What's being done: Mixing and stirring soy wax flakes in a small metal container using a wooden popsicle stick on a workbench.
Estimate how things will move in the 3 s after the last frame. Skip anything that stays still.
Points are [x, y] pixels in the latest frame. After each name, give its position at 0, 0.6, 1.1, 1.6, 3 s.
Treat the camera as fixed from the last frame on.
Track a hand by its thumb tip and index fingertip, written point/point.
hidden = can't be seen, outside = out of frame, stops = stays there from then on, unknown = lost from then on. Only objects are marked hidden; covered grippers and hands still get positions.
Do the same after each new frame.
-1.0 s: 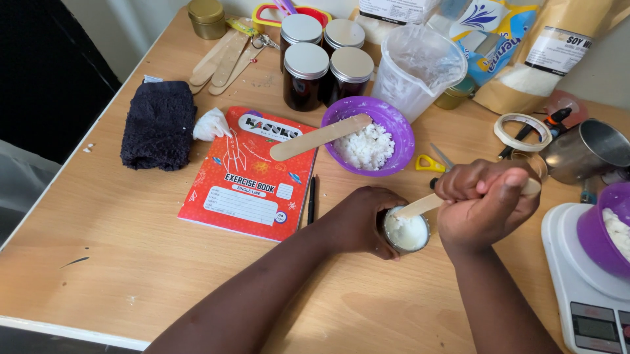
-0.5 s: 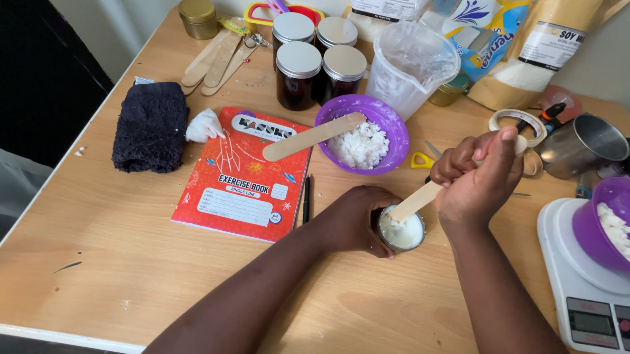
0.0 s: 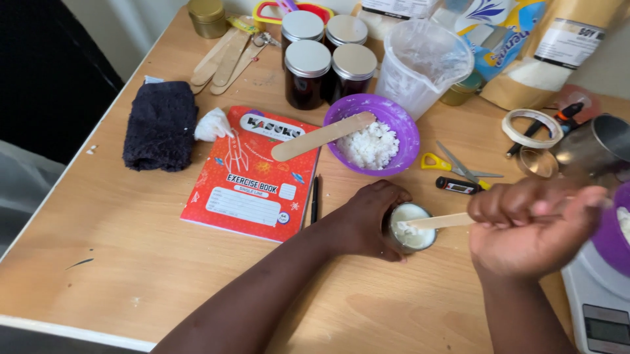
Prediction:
wooden popsicle stick: [482, 217] [493, 225] [471, 241] [445, 247] [463, 216]
left hand: [399, 264]/[409, 201] [400, 268]/[412, 203] [392, 253]/[416, 215] [389, 253]/[408, 225] [402, 272]/[416, 202]
right hand: [603, 198]/[538, 211] [599, 226]/[537, 220] [535, 275]/[491, 259] [474, 281]/[444, 255] [553, 201]/[487, 223]

